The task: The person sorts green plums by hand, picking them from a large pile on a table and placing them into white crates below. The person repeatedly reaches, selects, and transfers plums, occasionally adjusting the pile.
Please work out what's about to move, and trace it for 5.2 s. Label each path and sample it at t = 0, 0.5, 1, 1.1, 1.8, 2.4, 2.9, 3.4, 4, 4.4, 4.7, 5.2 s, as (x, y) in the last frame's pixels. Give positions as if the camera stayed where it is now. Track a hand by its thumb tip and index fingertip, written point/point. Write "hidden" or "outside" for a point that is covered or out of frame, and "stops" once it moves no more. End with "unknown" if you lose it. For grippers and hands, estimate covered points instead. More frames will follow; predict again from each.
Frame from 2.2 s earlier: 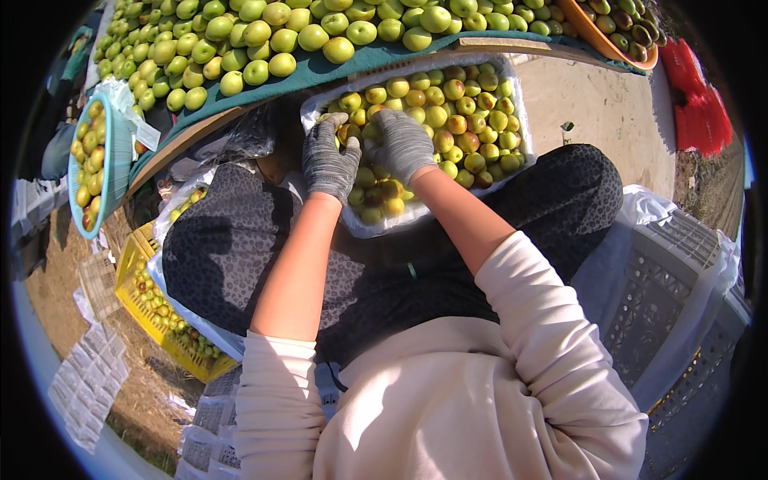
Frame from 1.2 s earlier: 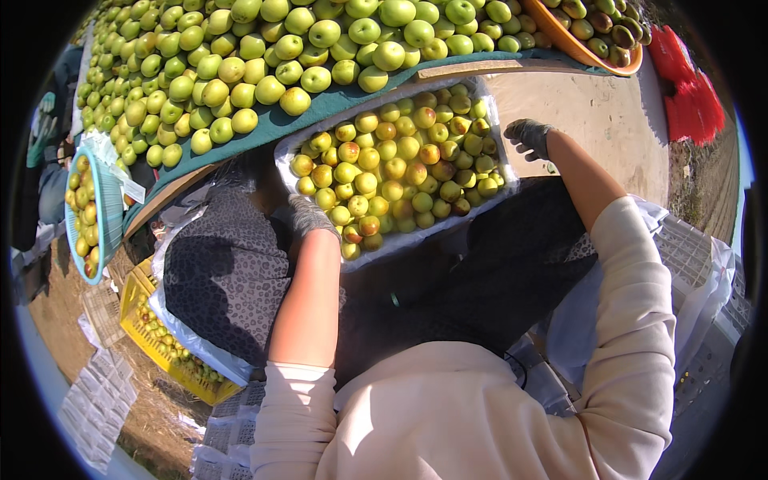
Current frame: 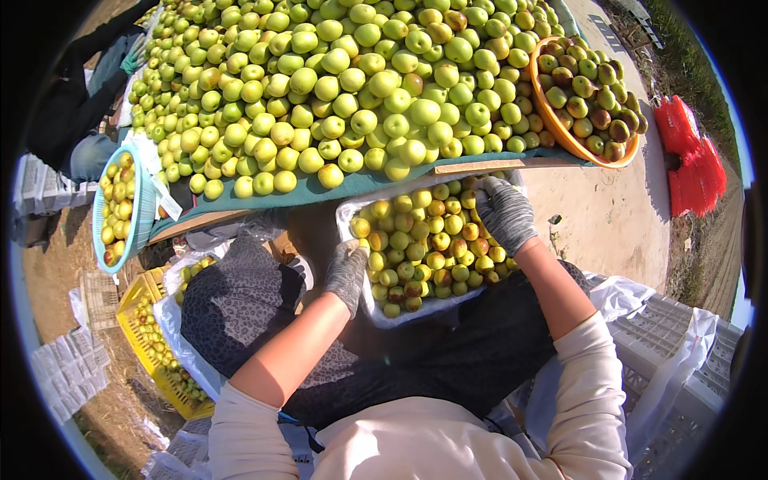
green plum: hidden (390, 84) (484, 62) (456, 78) hidden hidden hidden hidden hidden hidden hidden hidden
yellow-green blushed plum: hidden hidden hidden hidden (448, 288) (446, 295) (447, 295) (510, 91) hidden hidden hidden hidden
left hand: (364, 247)/(363, 242) (382, 219)/(383, 217) (378, 216)/(378, 211) (382, 216)/(381, 213) (383, 215)/(384, 213) (386, 223)/(385, 218) (388, 230)/(389, 223) (390, 231)/(389, 221) (399, 236)/(396, 229) (399, 230)/(398, 227) (404, 230)/(401, 228) (406, 235)/(406, 233)
right hand: (483, 190)/(482, 184) (391, 99)/(394, 66) (473, 66)/(487, 46) (453, 78)/(470, 64) (442, 280)/(455, 273) (440, 299)/(445, 292) (440, 290)/(450, 284) (497, 93)/(518, 79) (495, 53)/(503, 34) (465, 42)/(466, 19) (465, 22)/(465, 16) outside

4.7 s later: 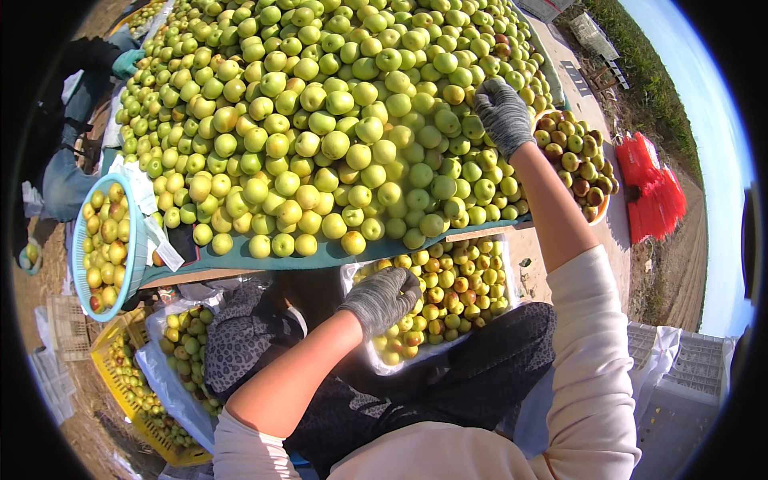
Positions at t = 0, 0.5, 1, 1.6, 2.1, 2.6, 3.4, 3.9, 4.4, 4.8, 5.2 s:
red plum: hidden hidden (499, 50) (506, 47) (482, 27) (450, 185) (424, 325) (432, 342) (431, 337) (429, 337) (420, 211)
left hand: (416, 291)/(409, 287) (418, 296)/(414, 292) (419, 289)/(415, 289) (426, 285)/(420, 287) (427, 282)/(419, 279) (423, 297)/(416, 296) (378, 238)/(386, 228) (355, 250)/(363, 245) (343, 253)/(348, 242) (347, 263)/(351, 256) (359, 262)/(364, 258)
right hand: (480, 98)/(480, 90) (503, 67)/(502, 64) (493, 45)/(493, 45) (498, 50)/(498, 46) (488, 33)/(481, 19) (451, 178)/(444, 178) (429, 309)/(423, 307) (425, 348)/(439, 332) (424, 338)/(436, 330) (419, 339)/(435, 332) (437, 221)/(423, 218)

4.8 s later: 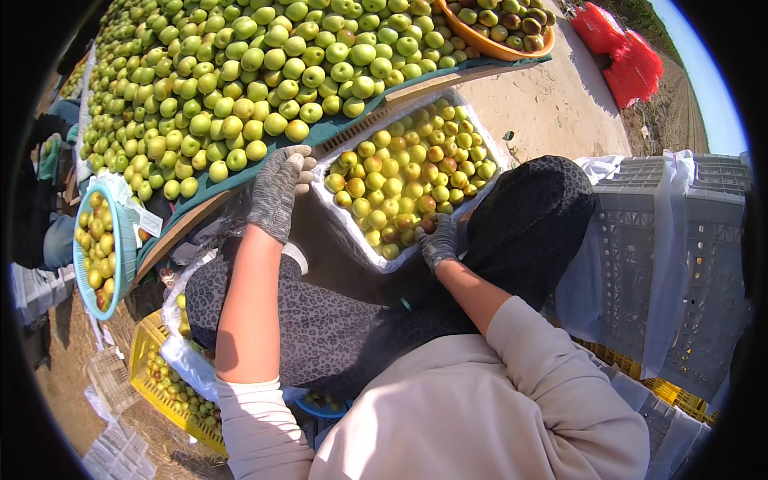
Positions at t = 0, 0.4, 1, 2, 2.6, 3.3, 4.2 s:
white lined crate of plums: (408, 178) (408, 178) (408, 178) (408, 178) (407, 175) (410, 183) (488, 123)
red plum: (427, 224) (358, 91) outside stops
left hand: (299, 154)/(305, 151) (310, 152)/(318, 149) (334, 149)/(338, 148) (346, 153)/(350, 150) (319, 176)/(314, 169) (339, 223)/(346, 222) (415, 163)/(422, 168)
right hand: (419, 230)/(432, 218) (367, 84)/(358, 91) (466, 33)/(468, 24) (432, 232)/(425, 222) (475, 126)/(469, 123) (472, 139)/(471, 145) (549, 119)/(556, 121)

